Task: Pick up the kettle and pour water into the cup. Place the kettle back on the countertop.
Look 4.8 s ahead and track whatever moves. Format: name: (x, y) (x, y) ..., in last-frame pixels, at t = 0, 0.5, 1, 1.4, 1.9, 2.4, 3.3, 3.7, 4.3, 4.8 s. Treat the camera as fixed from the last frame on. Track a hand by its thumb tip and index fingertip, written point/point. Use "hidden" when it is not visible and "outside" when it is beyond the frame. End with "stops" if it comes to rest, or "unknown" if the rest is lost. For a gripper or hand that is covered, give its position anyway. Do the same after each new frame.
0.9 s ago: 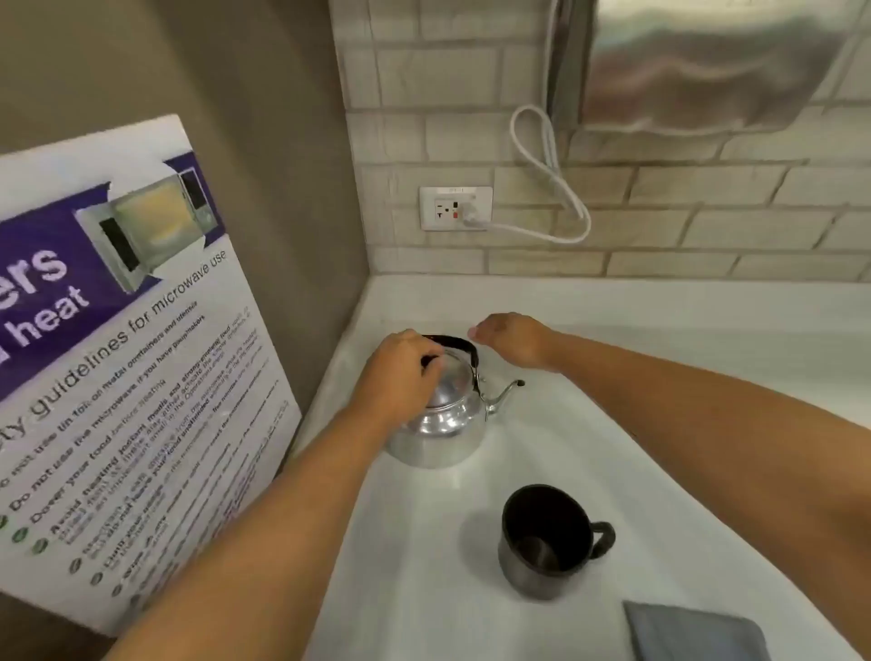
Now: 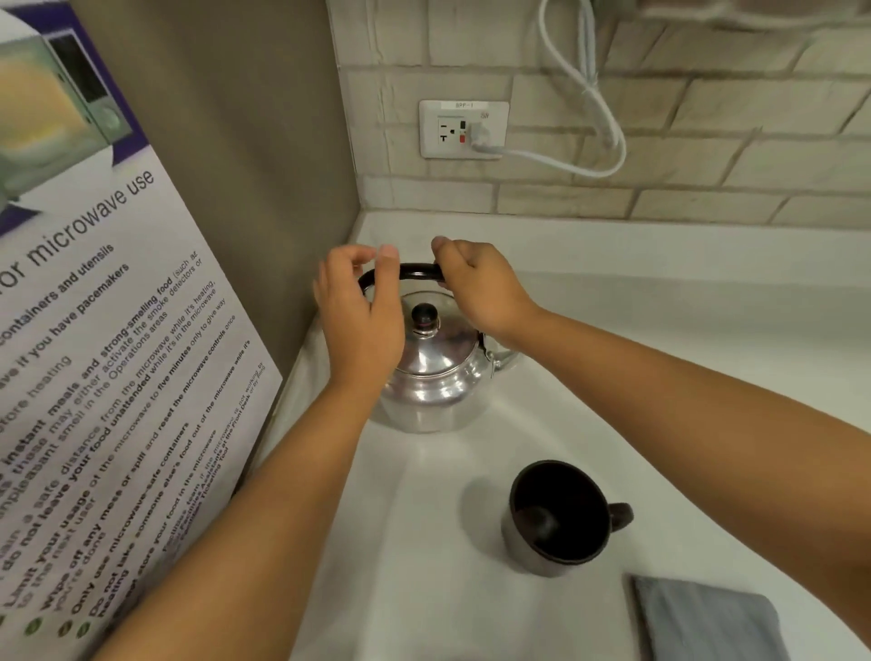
silver kettle with black handle: (431, 361) (419, 422) (407, 571) (406, 617) (419, 578) (394, 570) (392, 564) (408, 570) (447, 433) (441, 358)
left hand: (388, 249)/(385, 263) (363, 256)/(358, 324) (361, 343)/(344, 417) (402, 335)/(389, 407) (475, 308)/(446, 361) (479, 287)/(438, 349) (479, 282)/(439, 340) (420, 308)/(386, 383) (337, 162)/(304, 223) (402, 236)/(389, 269)
right hand: (437, 235)/(455, 280) (556, 274)/(522, 302) (603, 474)/(607, 535) (628, 469)/(612, 516) (630, 472)/(621, 523) (630, 472)/(617, 521) (631, 474)/(622, 527) (628, 473)/(617, 519) (642, 438)/(645, 482) (488, 199)/(497, 226)

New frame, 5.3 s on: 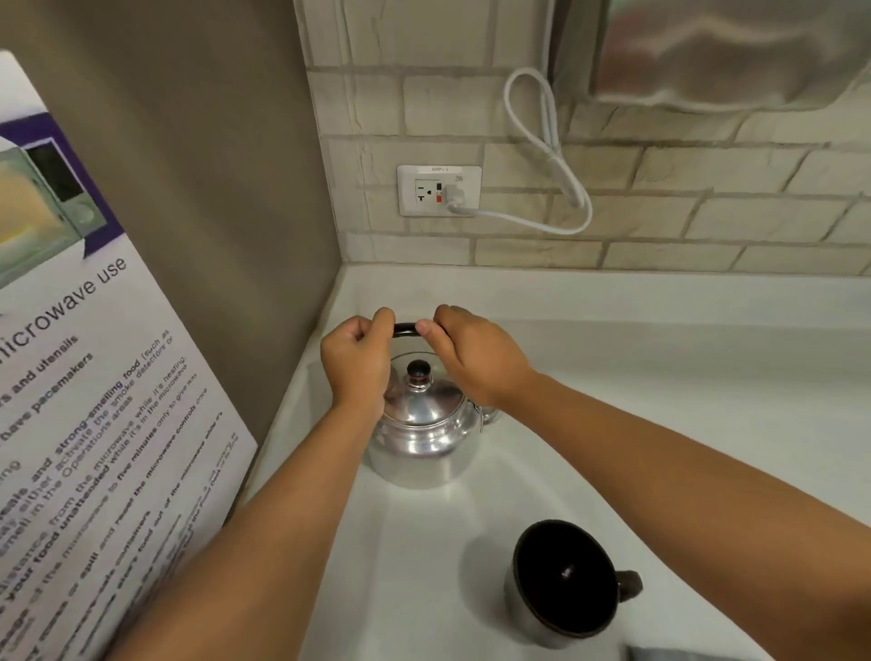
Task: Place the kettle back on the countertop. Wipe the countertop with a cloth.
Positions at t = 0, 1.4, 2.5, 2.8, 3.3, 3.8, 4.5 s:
gray folded cloth: (687, 656) (687, 656) (635, 513) outside outside (440, 555) outside
left hand: (384, 316)/(377, 347) (436, 454)/(422, 480) (462, 591)/(443, 538) (453, 586)/(443, 540) outside/(438, 611) (455, 616)/(466, 545) outside
right hand: (421, 321)/(442, 346) (676, 487)/(663, 497) (624, 539)/(604, 483) outside outside outside/(632, 627) outside/(632, 627)

